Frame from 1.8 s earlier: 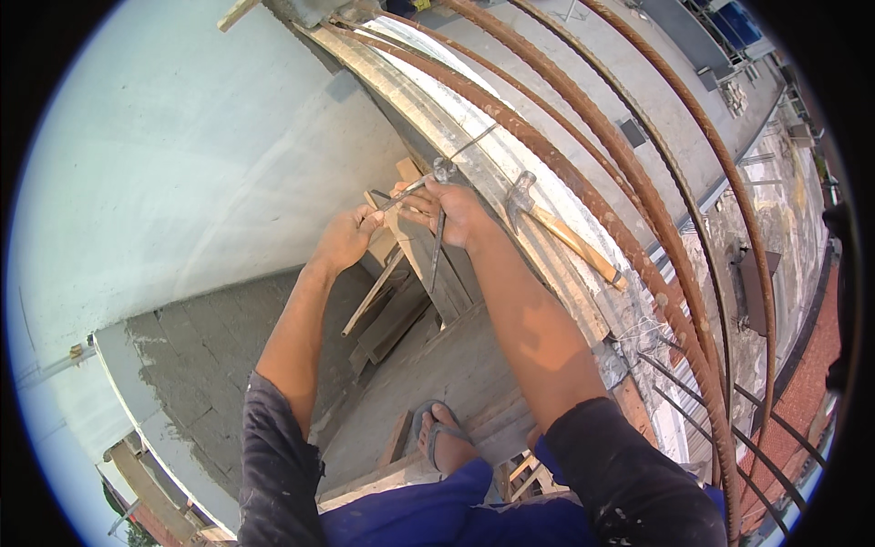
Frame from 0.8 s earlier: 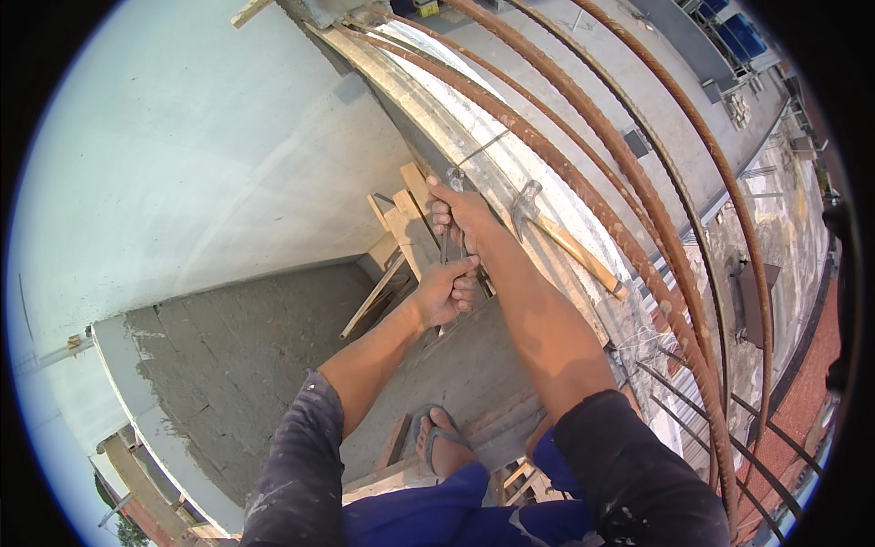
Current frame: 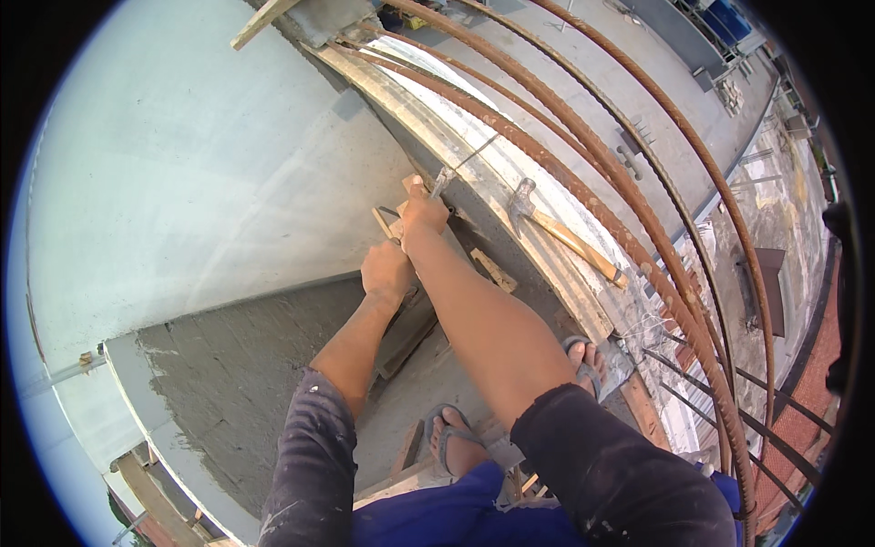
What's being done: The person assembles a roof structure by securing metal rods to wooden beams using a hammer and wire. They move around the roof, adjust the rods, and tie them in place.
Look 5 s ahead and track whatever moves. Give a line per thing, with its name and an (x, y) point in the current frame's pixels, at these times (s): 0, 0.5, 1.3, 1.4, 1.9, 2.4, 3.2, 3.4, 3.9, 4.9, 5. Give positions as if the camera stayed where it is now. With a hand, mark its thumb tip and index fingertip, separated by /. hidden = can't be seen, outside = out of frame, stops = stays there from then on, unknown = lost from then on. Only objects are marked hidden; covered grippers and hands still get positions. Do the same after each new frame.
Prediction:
metal pincer pliers: (431, 200) (419, 207) (423, 269) (409, 286) (347, 399) (379, 501) (376, 522) (372, 524) (385, 506) hidden hidden
left hand: (404, 254)/(397, 258) (409, 253)/(393, 253) (441, 295)/(445, 315) (450, 306)/(456, 317) (395, 400)/(386, 400) (401, 489)/(398, 499) (394, 494)/(402, 503) (387, 493)/(397, 501) (399, 484)/(407, 497) (398, 354)/(393, 339) (459, 334)/(452, 319)
right hand: (414, 176)/(417, 202) (425, 181)/(410, 199) (439, 241)/(436, 245) (421, 264)/(418, 263) (349, 242)/(355, 201) (460, 118)/(461, 70) (482, 74)/(482, 38) (481, 75)/(482, 40) (473, 102)/(485, 59) (435, 147)/(454, 110) (429, 146)/(446, 106)

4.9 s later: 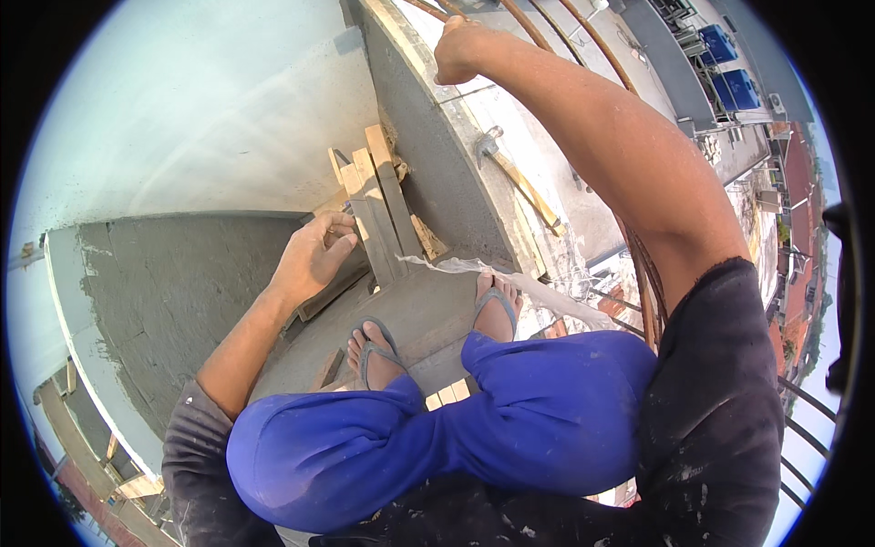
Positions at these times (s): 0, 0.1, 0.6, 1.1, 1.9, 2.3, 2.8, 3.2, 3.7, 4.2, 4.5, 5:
claw hammer with wooden handle: (518, 179) (518, 179) (518, 179) (518, 179) (518, 179) (518, 179) (518, 179) (518, 179) (518, 179) (518, 179) (521, 171) (538, 192)
short wooden block: (206, 505) (206, 505) (206, 505) (206, 505) (206, 505) (206, 505) (211, 500) (216, 495) outside (126, 335) (243, 220) (434, 242)
left hand: (350, 243)/(346, 231) (411, 236)/(404, 226) (515, 223)/(501, 227) (430, 177)/(407, 173) (307, 336)/(303, 327) (284, 390)/(270, 396) (222, 476)/(229, 490) (226, 464)/(241, 484) (191, 514)/(193, 535) (122, 336)/(125, 317) (257, 188)/(267, 194) (446, 223)/(454, 242)
right hand: (436, 76)/(459, 56) (431, 73)/(455, 50) (421, 81)/(442, 41) (430, 80)/(449, 25) (453, 70)/(460, 20) (486, 50)/(478, 9) (528, 69)/(515, 22) (545, 79)/(533, 23) (517, 76)/(517, 23) (469, 76)/(478, 45) (524, 194)/(540, 169) (548, 222)/(556, 221)

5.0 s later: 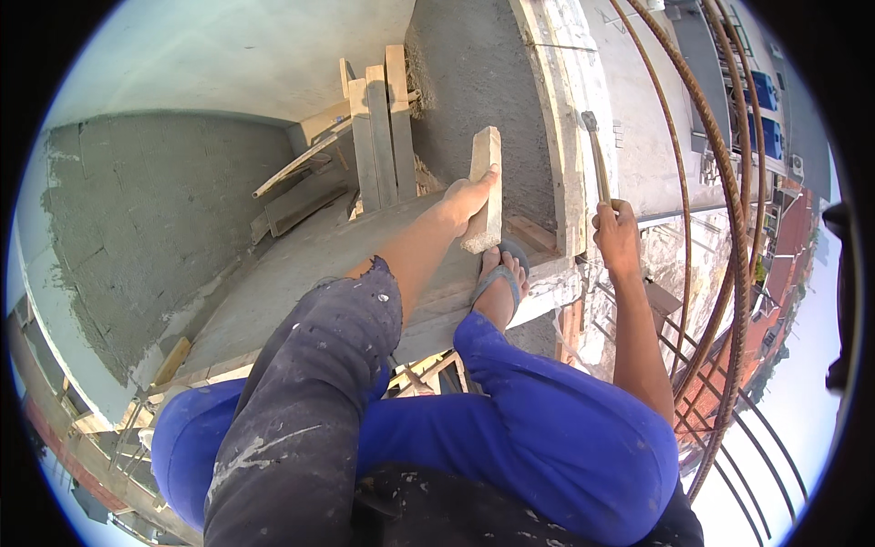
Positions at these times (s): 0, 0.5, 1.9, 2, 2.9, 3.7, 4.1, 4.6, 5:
claw hammer with wooden handle: (600, 171) (591, 306) (577, 335) (577, 333) (566, 273) (551, 244) (549, 254) (536, 298) (549, 302)
short wooden block: (484, 189) (517, 207) (525, 216) (524, 214) (445, 189) (386, 193) (403, 216) (425, 205) (431, 198)
left hand: (492, 169)/(490, 190) (523, 204)/(512, 214) (542, 231)/(537, 237) (542, 231)/(540, 235) (449, 195)/(448, 200) (391, 192)/(394, 203) (405, 219)/(404, 226) (417, 210)/(409, 216) (425, 205)/(417, 212)
right hand: (606, 205)/(611, 206) (586, 344)/(585, 337) (575, 363)/(572, 361) (575, 362)/(573, 361) (574, 304)/(583, 281) (564, 257)/(560, 247) (562, 279)/(563, 259) (542, 336)/(556, 320) (542, 337)/(557, 327)

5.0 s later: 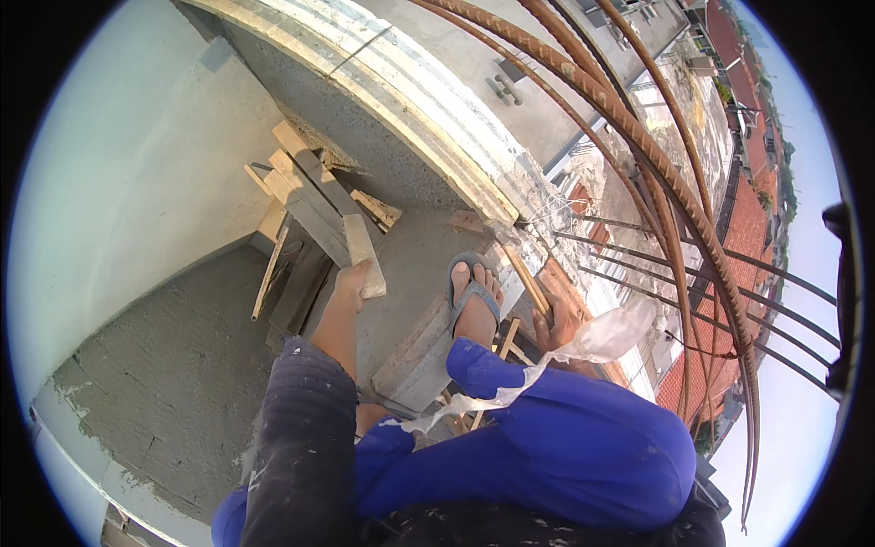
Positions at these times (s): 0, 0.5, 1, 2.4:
claw hammer with wooden handle: (525, 276) (528, 229) (526, 234) (443, 187)
short wooden block: (364, 256) (370, 252) (356, 251) (271, 365)
left hand: (369, 260)/(369, 267) (375, 256)/(377, 265) (364, 256)/(363, 265) (294, 391)/(279, 395)
right hand: (535, 314)/(545, 296) (536, 269)/(545, 259) (535, 271)/(544, 263) (472, 196)/(477, 163)

